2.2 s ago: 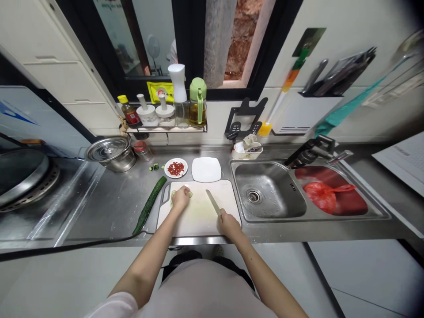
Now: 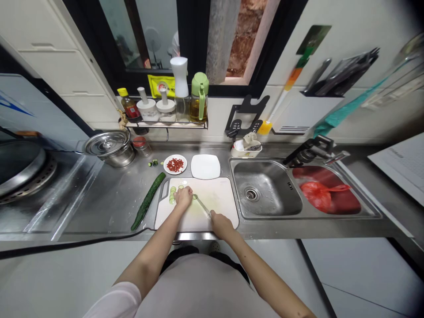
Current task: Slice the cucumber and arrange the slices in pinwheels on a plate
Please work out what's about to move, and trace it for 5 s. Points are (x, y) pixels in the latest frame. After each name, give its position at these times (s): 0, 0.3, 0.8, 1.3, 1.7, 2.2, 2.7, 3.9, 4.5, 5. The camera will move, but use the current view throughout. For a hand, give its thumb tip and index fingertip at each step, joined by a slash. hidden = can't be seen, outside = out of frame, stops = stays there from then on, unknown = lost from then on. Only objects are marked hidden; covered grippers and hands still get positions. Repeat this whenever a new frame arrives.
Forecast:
kitchen knife with black handle: (205, 208) (204, 207) (206, 210) (205, 208) (205, 209) (205, 209) (206, 208) (217, 203) stops
thin cucumber slice: (195, 197) (194, 196) (195, 196) (195, 196) (195, 196) (195, 197) (195, 196) (195, 193) (185, 205) (172, 201)
left hand: (191, 193)/(192, 193) (192, 193)/(192, 193) (191, 192)/(192, 193) (191, 192)/(192, 193) (191, 193)/(192, 193) (191, 193)/(192, 193) (191, 193)/(193, 193) (194, 195)/(195, 193) (184, 205)/(184, 204) (171, 202)/(171, 201)
right hand: (215, 219)/(211, 217) (215, 219)/(211, 217) (217, 223)/(214, 220) (215, 220)/(212, 218) (217, 222)/(213, 220) (216, 222)/(212, 219) (217, 221)/(213, 218) (223, 213)/(222, 212) stops

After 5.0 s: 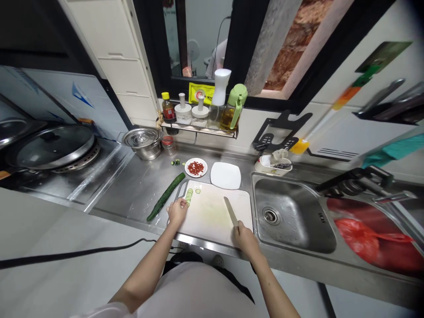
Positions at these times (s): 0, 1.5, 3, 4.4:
kitchen knife with black handle: (232, 214) (232, 214) (218, 219) (219, 219)
thin cucumber slice: (198, 191) (198, 190) (208, 203) (209, 203)
left hand: (186, 204)/(186, 203) (197, 191)/(198, 190) (205, 200)/(207, 200) (205, 199)/(207, 200)
right hand: (237, 227)/(236, 227) (237, 228)/(236, 228) (227, 234)/(224, 231) (229, 235)/(225, 233)

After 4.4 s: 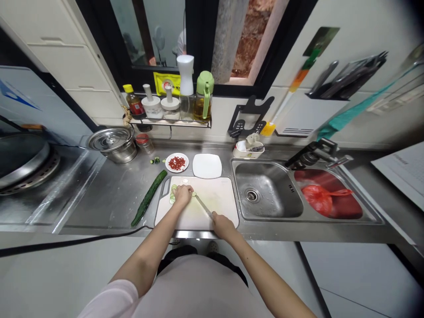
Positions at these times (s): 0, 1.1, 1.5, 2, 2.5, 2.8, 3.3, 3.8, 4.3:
kitchen knife with black handle: (205, 208) (204, 205) (204, 206) (203, 205) (206, 209) (207, 210) (207, 210) (206, 210) (225, 201)
thin cucumber slice: (194, 194) (194, 195) (194, 194) (194, 194) (195, 194) (195, 195) (173, 203) (171, 203) (173, 200)
left hand: (190, 191)/(193, 192) (190, 191)/(193, 192) (190, 192)/(193, 192) (190, 191)/(193, 192) (193, 194)/(193, 193) (192, 194)/(193, 194) (171, 203)/(172, 203) (168, 203)/(169, 201) (174, 202)/(174, 201)
right hand: (216, 220)/(213, 219) (214, 217)/(211, 216) (215, 219)/(212, 217) (213, 217)/(210, 215) (218, 225)/(215, 222) (218, 224)/(215, 222) (217, 222)/(214, 221) (216, 223)/(214, 222) (228, 207)/(227, 209)

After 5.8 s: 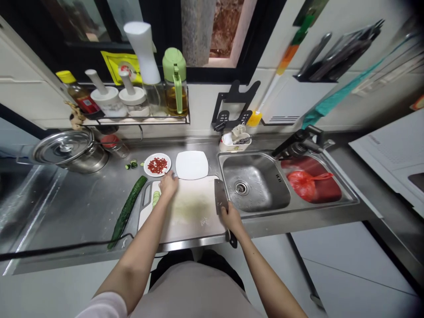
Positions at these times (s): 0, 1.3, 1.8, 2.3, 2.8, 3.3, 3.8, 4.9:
kitchen knife with black handle: (221, 200) (227, 195) (215, 198) (223, 198) (217, 198) (215, 197) (211, 192) (211, 192)
white squarish plate: (192, 165) (190, 181) (183, 195) (185, 195) stops
small red chili piece: hidden hidden (199, 173) (199, 173) (199, 173) (199, 173) (199, 173) (164, 169)
left hand: (176, 177)/(173, 172) (176, 187)/(177, 188) (168, 203)/(169, 203) (171, 204)/(171, 205) (172, 204)/(171, 200) (172, 203)/(168, 196) (172, 203)/(168, 196) (165, 203)/(160, 196)
right hand: (223, 207)/(224, 206) (230, 204)/(231, 202) (219, 203)/(219, 197) (228, 203)/(228, 196) (220, 203)/(225, 196) (218, 202)/(224, 200) (207, 174)/(207, 173) (169, 171)/(165, 170)

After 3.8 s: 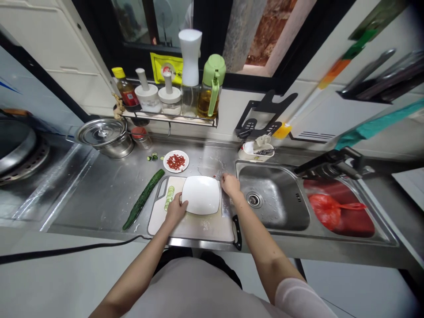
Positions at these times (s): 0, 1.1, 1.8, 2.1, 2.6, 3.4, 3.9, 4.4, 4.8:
thin cucumber slice: (166, 208) (166, 208) (166, 208) (166, 207) (179, 201) (198, 197) (197, 199) stops
small red chili piece: (215, 176) (182, 167) hidden hidden hidden hidden hidden hidden hidden
left hand: (185, 201)/(182, 193) (178, 200)/(175, 192) (165, 206)/(161, 204) (166, 209)/(164, 207) (178, 199)/(177, 197) (197, 197)/(195, 188) (196, 199)/(196, 193) (198, 203)/(197, 196) (197, 201)/(197, 197)
right hand: (223, 179)/(222, 179) (186, 169)/(182, 168) (189, 170)/(184, 167) (193, 182)/(189, 179) (197, 197)/(194, 196) (202, 194)/(202, 196) (198, 198)/(200, 201) (199, 199)/(201, 203) (200, 201)/(202, 204)

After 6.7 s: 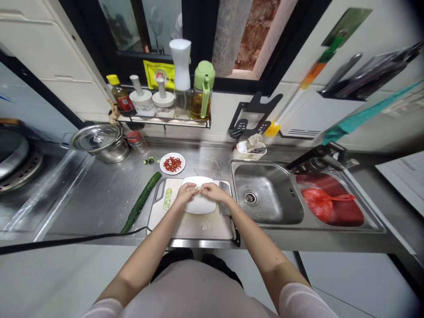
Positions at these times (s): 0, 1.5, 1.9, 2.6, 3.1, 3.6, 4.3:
left hand: (200, 189)/(196, 186) (196, 181)/(196, 178) (197, 180)/(197, 178) (196, 180)/(197, 178) (173, 187)/(172, 184) (163, 208)/(160, 206) (172, 204)/(167, 204)
right hand: (201, 192)/(201, 194) (202, 182)/(202, 182) (202, 182)/(202, 182) (202, 183)/(202, 183) (208, 187)/(208, 189) (216, 200)/(215, 203) (211, 206)/(212, 209)

